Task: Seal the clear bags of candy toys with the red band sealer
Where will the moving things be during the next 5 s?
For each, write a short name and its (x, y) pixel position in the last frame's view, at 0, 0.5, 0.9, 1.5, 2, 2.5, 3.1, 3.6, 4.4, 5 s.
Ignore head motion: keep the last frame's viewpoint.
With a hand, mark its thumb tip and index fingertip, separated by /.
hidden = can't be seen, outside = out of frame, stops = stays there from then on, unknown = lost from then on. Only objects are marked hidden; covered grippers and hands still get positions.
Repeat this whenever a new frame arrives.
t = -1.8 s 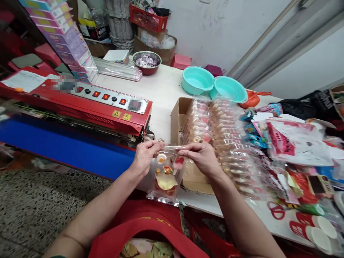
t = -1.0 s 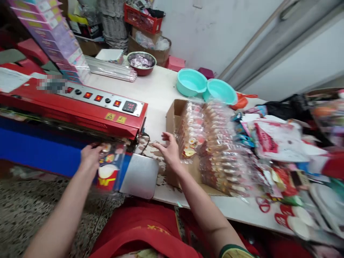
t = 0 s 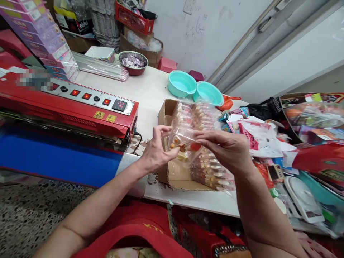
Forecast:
clear bag of candy toys: (183, 145) (132, 174) (119, 186) (113, 191) (111, 181) (85, 161) (7, 147) (7, 147) hidden hidden
clear bag of candy toys: hidden (176, 143) (176, 143) (176, 143) (176, 143) (181, 141) (175, 140) (126, 183) (66, 165) outside
clear bag of candy toys: hidden hidden hidden hidden hidden hidden hidden (176, 138) (182, 133) (148, 155)
left hand: (175, 151)/(167, 133) (142, 144)/(141, 142) (133, 167)/(134, 160) (128, 151)/(128, 152) (121, 147)/(118, 147) (83, 141)/(65, 138) (157, 150)/(150, 130) (131, 147)/(127, 149) (92, 143)/(74, 138) (151, 154)/(148, 140)
right hand: (198, 142)/(196, 140) (155, 151)/(156, 150) (142, 153)/(145, 154) (138, 158)/(140, 156) (132, 148)/(137, 145) (182, 133)/(192, 123) (197, 140)/(194, 138) (140, 152)/(143, 149) (175, 137)/(196, 131) (150, 152)/(174, 128)

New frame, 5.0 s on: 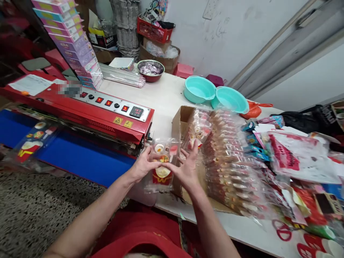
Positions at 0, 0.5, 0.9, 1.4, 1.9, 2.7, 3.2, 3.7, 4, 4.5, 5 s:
clear bag of candy toys: (162, 166) (135, 191) (126, 179) (92, 160) (52, 144) (52, 144) hidden hidden hidden hidden hidden
clear bag of candy toys: hidden (190, 140) (190, 140) (196, 134) (179, 139) (136, 184) (132, 186) (130, 187) (124, 177) (85, 156) (85, 156)
clear bag of candy toys: hidden hidden hidden hidden hidden (189, 138) (189, 138) (189, 138) (189, 138) (199, 130) (170, 167)
left hand: (165, 163)/(161, 148) (140, 152)/(139, 153) (134, 151)/(130, 150) (108, 145)/(95, 140) (169, 156)/(162, 141) (148, 167)/(143, 161) (141, 163)/(141, 159) unknown
right hand: (163, 161)/(191, 137) (149, 158)/(151, 157) (143, 150)/(148, 150) (189, 137)/(213, 133) (169, 153)/(198, 133) (152, 161)/(154, 160) (155, 158)/(157, 159) (148, 157)/(152, 156) (144, 144)/(149, 144) (188, 140)/(210, 136) (174, 162)/(196, 139)

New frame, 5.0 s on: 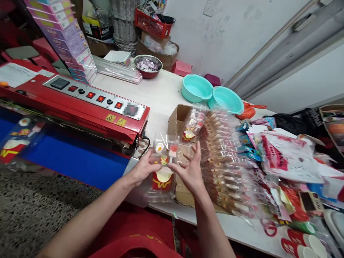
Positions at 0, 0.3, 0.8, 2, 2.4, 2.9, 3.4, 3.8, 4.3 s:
clear bag of candy toys: (163, 170) (137, 190) (121, 189) (19, 139) (19, 139) (19, 139) hidden hidden hidden
clear bag of candy toys: (191, 130) (191, 130) (191, 130) (165, 158) (139, 186) (122, 189) (110, 176) (78, 152) (38, 130)
clear bag of candy toys: hidden hidden hidden (191, 124) (191, 124) (191, 124) (191, 124) (192, 121) (188, 131)
left hand: (164, 167)/(161, 152) (143, 172)/(145, 162) (131, 149)/(129, 150) (165, 160)/(161, 146) (139, 161)/(141, 156) (131, 148)/(130, 152) (118, 150)/(114, 148) (89, 145)/(74, 140) (156, 157)/(148, 143)
right hand: (168, 163)/(191, 139) (155, 158)/(157, 159) (140, 153)/(146, 150) (165, 160)/(193, 137) (152, 156)/(154, 157) (140, 158)/(146, 158) (136, 144)/(144, 144) (185, 127)/(203, 125) (174, 147)/(200, 128)

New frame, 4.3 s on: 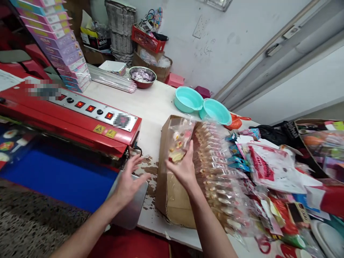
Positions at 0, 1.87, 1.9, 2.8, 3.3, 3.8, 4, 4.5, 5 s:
clear bag of candy toys: (179, 143) (50, 165) (50, 165) (50, 165) hidden hidden hidden hidden hidden
clear bag of candy toys: hidden (186, 129) (186, 129) (119, 209) (112, 199) (112, 195) (108, 196) (101, 195) (107, 192)
right hand: (166, 160)/(191, 141) (176, 135)/(194, 132) (176, 135)/(194, 132) (144, 176)/(148, 172) (137, 190)/(140, 183) (138, 188)/(146, 179) (138, 186)/(147, 177) (132, 178)/(131, 174) (143, 172)/(142, 172)

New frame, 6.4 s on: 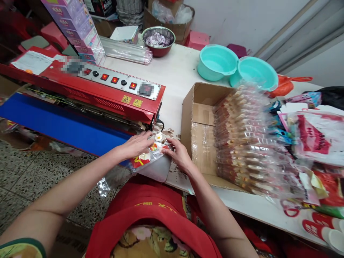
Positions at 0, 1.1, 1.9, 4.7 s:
clear bag of candy toys: (144, 156) (144, 168) (145, 168) hidden
shallow cardboard box: (215, 138) (215, 138) (215, 138) (215, 125)
left hand: (148, 150)/(154, 147) (154, 140)/(151, 136) (156, 140)/(153, 135) (203, 164)/(204, 163)
right hand: (163, 149)/(165, 138) (161, 144)/(163, 147) (158, 146)/(157, 144) (241, 178)/(250, 166)

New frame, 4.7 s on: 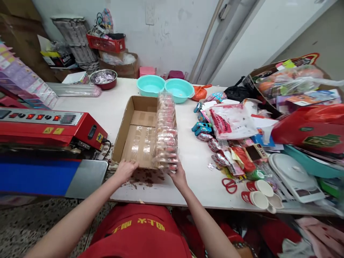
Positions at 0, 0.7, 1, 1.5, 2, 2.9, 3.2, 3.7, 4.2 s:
clear bag of candy toys: (167, 162) (162, 160) (132, 155) (75, 182) (69, 184) (75, 177) (70, 178) (58, 180) (57, 179)
left hand: (133, 168)/(137, 167) (153, 159)/(154, 158) (128, 153)/(131, 137) (77, 178)/(85, 171) (78, 175)/(79, 173) (90, 167)/(86, 166) (86, 168)/(84, 166) (74, 165)/(78, 167) (76, 147)/(78, 153)
right hand: (166, 171)/(172, 159) (172, 166)/(173, 166) (149, 138)/(152, 140) (98, 166)/(102, 163) (87, 171)/(98, 169) (96, 167)/(96, 167) (94, 165)/(95, 165) (87, 153)/(97, 156) (82, 153)/(92, 154)

